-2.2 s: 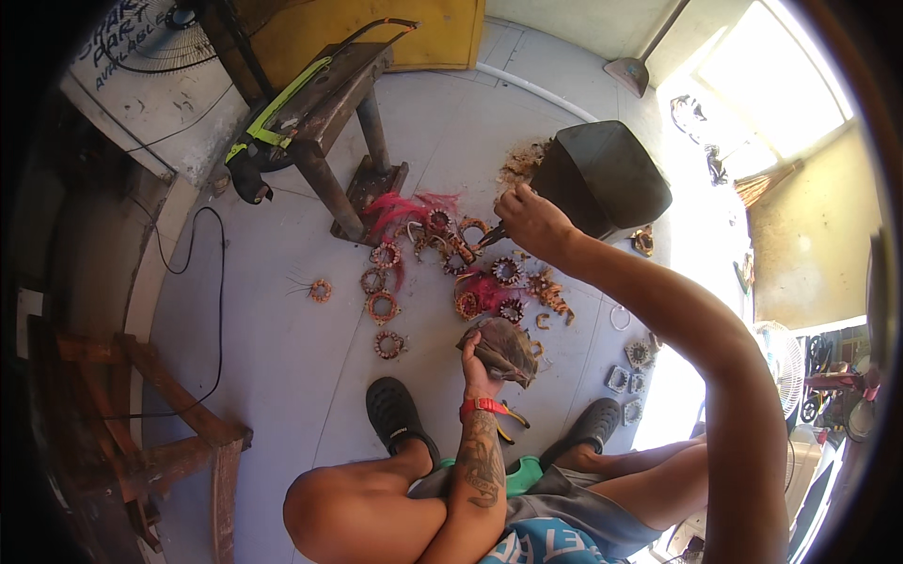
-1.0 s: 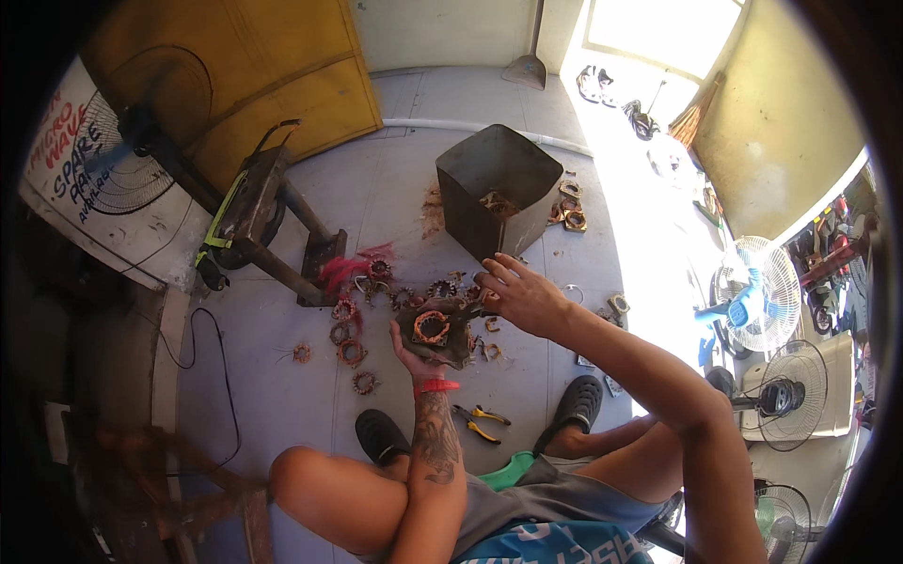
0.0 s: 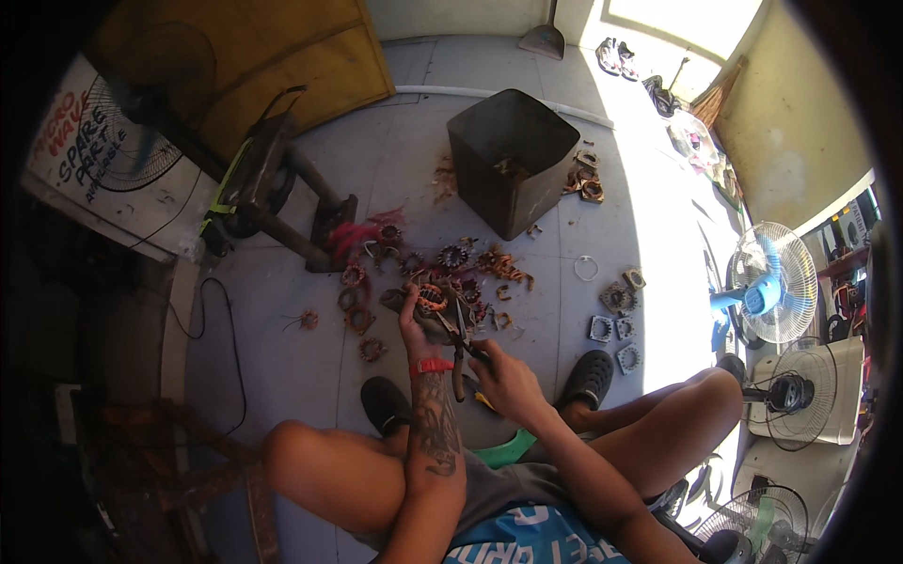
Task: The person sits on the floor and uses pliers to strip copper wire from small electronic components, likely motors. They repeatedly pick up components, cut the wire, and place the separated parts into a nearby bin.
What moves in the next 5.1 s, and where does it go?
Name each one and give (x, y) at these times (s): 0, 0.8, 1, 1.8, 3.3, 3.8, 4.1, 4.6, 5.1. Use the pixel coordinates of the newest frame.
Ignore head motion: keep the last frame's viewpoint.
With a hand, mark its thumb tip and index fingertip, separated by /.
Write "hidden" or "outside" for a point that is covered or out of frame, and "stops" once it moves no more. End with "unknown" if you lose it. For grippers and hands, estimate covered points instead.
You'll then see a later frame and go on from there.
dirty brown rag: (423, 317) (418, 315) (408, 327) (420, 329) (401, 328) (411, 330) stops
small motor stator: (430, 299) (444, 331) (437, 334) (424, 312) (413, 314) (413, 309) (417, 313) (428, 316) (425, 314)
left hand: (413, 290)/(417, 283) (435, 304)/(444, 313) (414, 312)/(427, 308) (392, 302)/(419, 295) (374, 322)/(389, 305) (388, 299)/(408, 290) (398, 298)/(412, 294) (412, 300)/(422, 301) (411, 302)/(417, 298)
right hand: (475, 364)/(479, 347) (462, 349)/(465, 352) (461, 355)/(465, 348) (457, 355)/(465, 353) (453, 355)/(458, 348) (460, 351)/(468, 346) (459, 357)/(466, 353) (453, 347)/(459, 348) (459, 353)/(464, 353)

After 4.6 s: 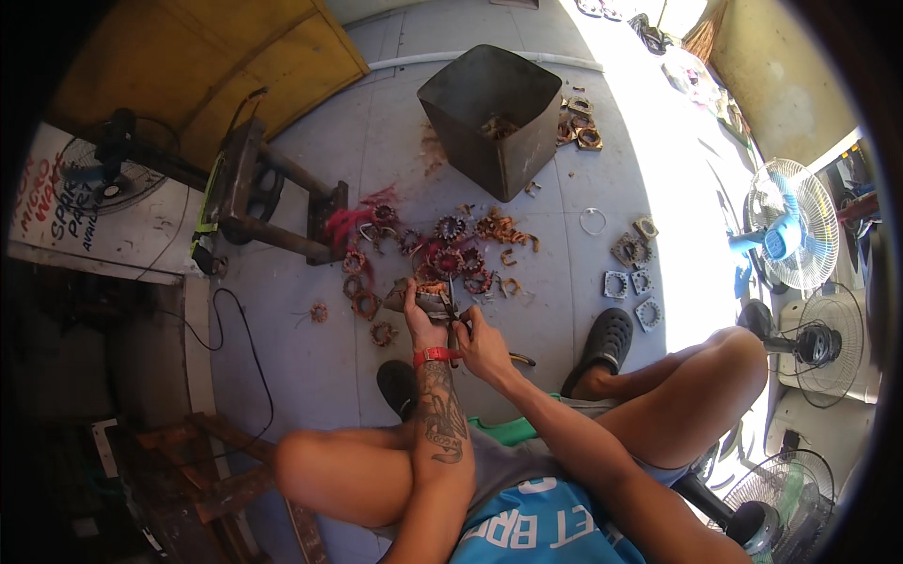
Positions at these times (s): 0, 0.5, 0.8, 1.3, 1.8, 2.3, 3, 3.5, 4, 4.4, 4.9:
dark long-nose pliers: (453, 317) (454, 324) (463, 317) (456, 323) (465, 312) (460, 327) (474, 290) (481, 302) (536, 286) (616, 277) (391, 298)
dirty brown rag: (419, 306) (420, 309) (423, 299) (416, 309) (427, 304) (417, 311) (429, 328) (453, 308) (501, 266) (491, 315) (521, 337)
small motor stator: (432, 293) (428, 291) (447, 295) (416, 289) (440, 289) (432, 295) (440, 326) (475, 322) (537, 309) (610, 284) (585, 261)
left hand: (411, 280)/(422, 279) (412, 282)/(418, 277) (424, 282)/(430, 279) (392, 282)/(412, 279) (416, 279)/(430, 275) (416, 284)/(428, 282) (419, 307)/(434, 300) (452, 290)/(467, 289) (506, 260)/(519, 258) (470, 300)/(492, 298) (498, 305)/(510, 301)
right hand: (457, 324)/(465, 323) (463, 330)/(470, 328) (466, 320)/(474, 318) (465, 330)/(473, 324) (466, 314)/(476, 310) (466, 331)/(475, 328) (478, 301)/(490, 303) (482, 311)/(486, 324) (544, 288)/(540, 296) (613, 260)/(611, 266) (414, 299)/(405, 286)

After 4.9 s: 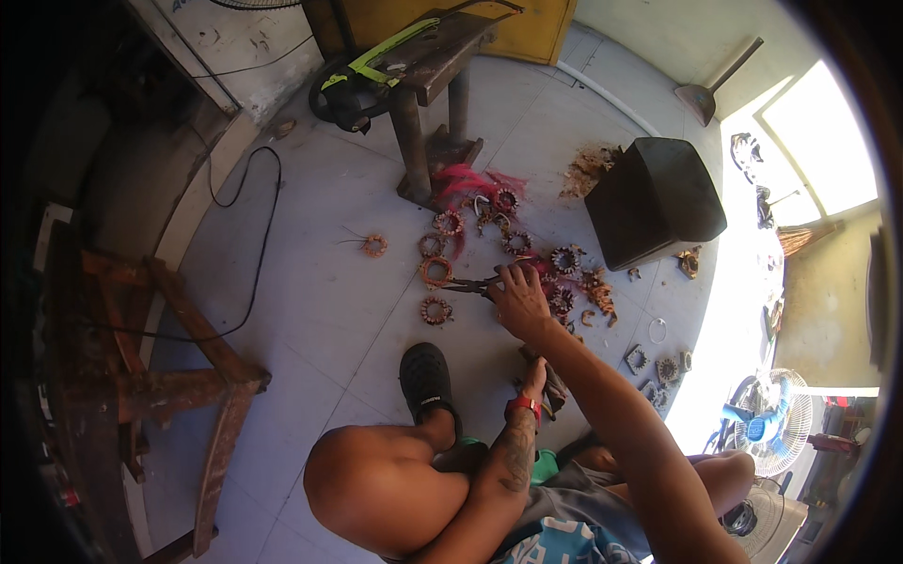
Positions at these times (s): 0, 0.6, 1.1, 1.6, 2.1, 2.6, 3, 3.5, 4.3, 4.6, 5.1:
dark long-nose pliers: (476, 286) (524, 280) (618, 345) (579, 365) (551, 374) (572, 356) (577, 352) (580, 358) (541, 378) (548, 367) (552, 372)
dirty brown rag: (549, 388) (536, 350) (551, 330) (553, 332) (535, 340) (537, 325) (541, 322) (534, 328) (512, 326) (508, 331) (527, 338)
small motor stator: (435, 271) (501, 264) (552, 306) (555, 308) (536, 339) (534, 294) (529, 289) (530, 297) (519, 338) (512, 324) (532, 327)
left hand: (549, 349)/(557, 351) (513, 326)/(530, 321) (536, 284)/(552, 281) (555, 288)/(566, 291) (546, 310)/(547, 327) (513, 280)/(538, 275) (519, 287)/(544, 280) (526, 276)/(546, 280) (526, 314)/(530, 321) (509, 303)/(519, 308) (546, 312)/(542, 308)
right hand: (499, 302)/(496, 284) (553, 297)/(553, 290) (613, 371)/(623, 353) (584, 383)/(585, 373) (549, 382)/(551, 377) (572, 374)/(575, 361) (573, 378)/(582, 357) (581, 385)/(584, 374) (541, 384)/(540, 385) (549, 377)/(552, 371) (559, 381)/(558, 377)

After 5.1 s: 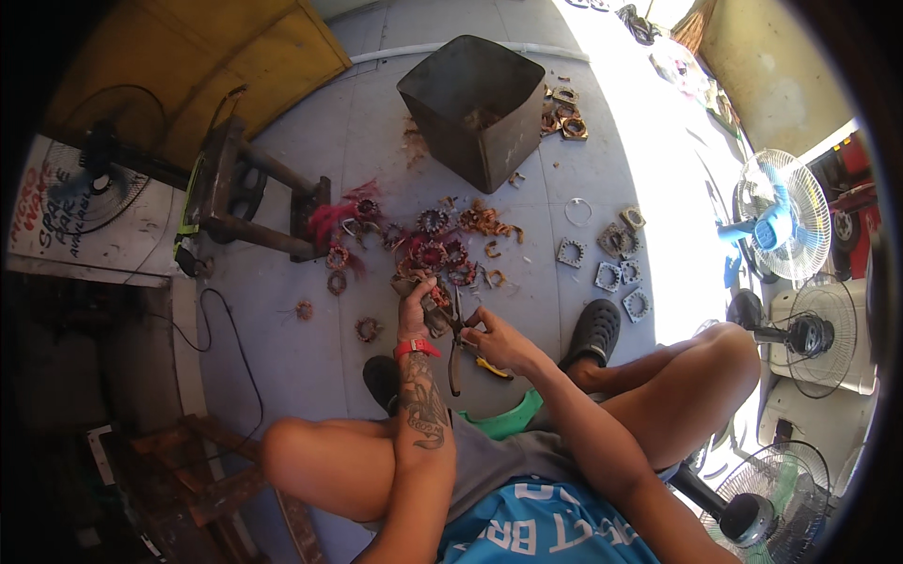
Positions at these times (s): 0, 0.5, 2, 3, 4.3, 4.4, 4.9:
dark long-nose pliers: (457, 326) (455, 292) (444, 318) (442, 320) (453, 314) (454, 319) (450, 332)
dirty brown rag: (427, 309) (408, 283) (397, 294) (397, 304) (411, 308) (405, 314) (408, 302)
small motor stator: (435, 295) (417, 262) (412, 293) (398, 283) (424, 301) (414, 301) (426, 308)
left hand: (427, 278)/(424, 277) (371, 274)/(395, 252) (394, 273)/(405, 274) (368, 281)/(383, 271) (402, 290)/(414, 289) (389, 292)/(397, 289) (420, 295)/(426, 299)
right hand: (465, 330)/(472, 325) (466, 316)/(468, 296) (452, 333)/(462, 323) (454, 342)/(451, 323) (463, 332)/(464, 320) (460, 333)/(460, 319) (459, 341)/(459, 331)

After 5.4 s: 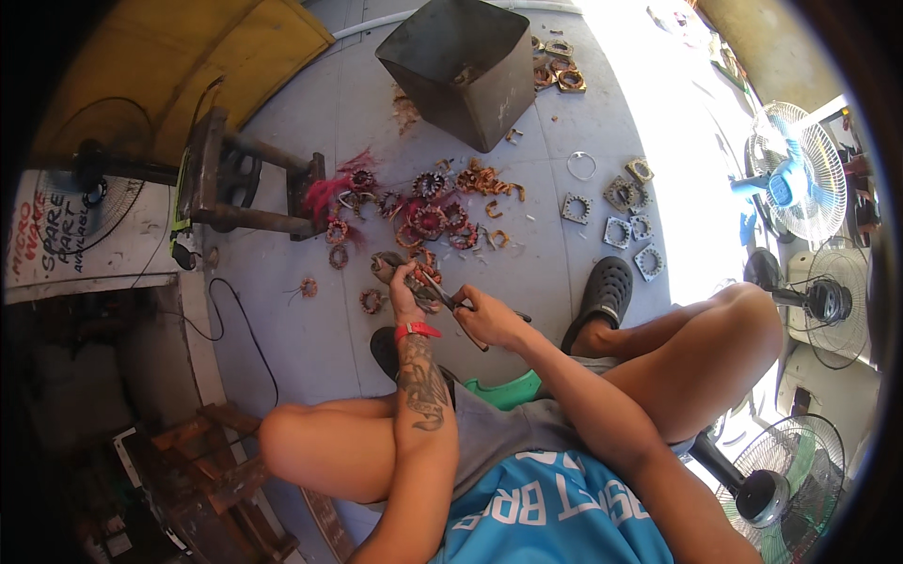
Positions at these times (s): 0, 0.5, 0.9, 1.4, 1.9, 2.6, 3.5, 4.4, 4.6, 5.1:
dark long-nose pliers: (450, 302) (486, 274) (492, 251) (463, 280) (595, 216) (466, 199) (498, 202) (486, 185) (452, 182) (440, 174)
dirty brown rag: (401, 278) (435, 274) (400, 294) (439, 265) (480, 261) (447, 284) (413, 276) (430, 266) (431, 263) (445, 263)
small motor stator: (423, 281) (463, 287) (407, 292) (459, 272) (601, 194) stops
left hand: (412, 263)/(419, 266) (447, 264)/(443, 263) (387, 283)/(400, 269) (431, 257)/(458, 251) (471, 250)/(488, 243) (427, 273)/(440, 264) (405, 264)/(404, 264) (415, 270)/(422, 260) (414, 266)/(420, 255) (420, 264)/(431, 251)
right hand: (459, 308)/(459, 300) (482, 286)/(491, 280) (496, 255)/(496, 267) (465, 289)/(475, 290) (589, 203)/(589, 214) (482, 213)/(491, 202) (520, 206)/(511, 203) (495, 204)/(495, 197) (465, 196)/(464, 187) (452, 199)/(458, 192)

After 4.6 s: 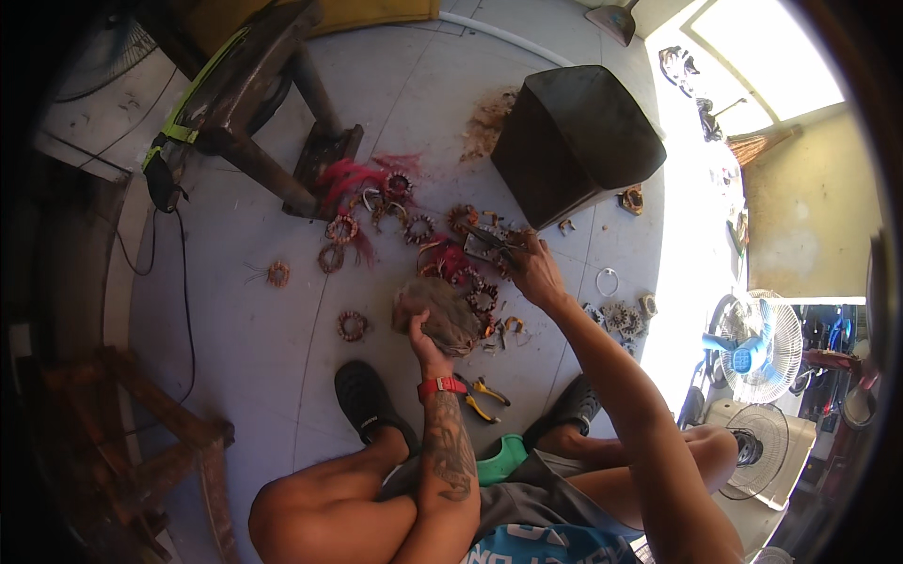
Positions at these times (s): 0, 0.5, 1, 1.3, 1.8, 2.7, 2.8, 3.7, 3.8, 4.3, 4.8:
dark long-nose pliers: (497, 244) (489, 229) (529, 246) (527, 325) (474, 375) (484, 367) (481, 365) (501, 366) (494, 365) (485, 361) (490, 367)
dirty brown rag: (439, 316) (454, 322) (474, 332) (432, 325) (422, 326) (441, 315) (434, 316) (410, 316) (411, 316) (433, 309) (436, 325)
square motor stator with red windings: (483, 245) (482, 252) (471, 303) (448, 306) (450, 315) (477, 319) (467, 314) (434, 304) (435, 304) (473, 326) (470, 326)
left hand: (421, 312)/(428, 300) (430, 313)/(441, 302) (428, 300)/(446, 271) (394, 290)/(417, 268) (410, 291)/(429, 273) (440, 281)/(446, 267) (407, 285)/(432, 258) (386, 281)/(409, 260) (388, 280)/(410, 260) (447, 284)/(453, 272) (430, 300)/(444, 290)
right hand: (505, 265)/(505, 254) (491, 262)/(495, 254) (523, 278)/(529, 261) (526, 373)/(541, 341) (491, 396)/(494, 378) (483, 383)/(468, 388) (478, 387)/(468, 390) (501, 407)/(508, 378) (497, 403)/(503, 376) (498, 393)/(501, 380) (495, 385)/(496, 386)

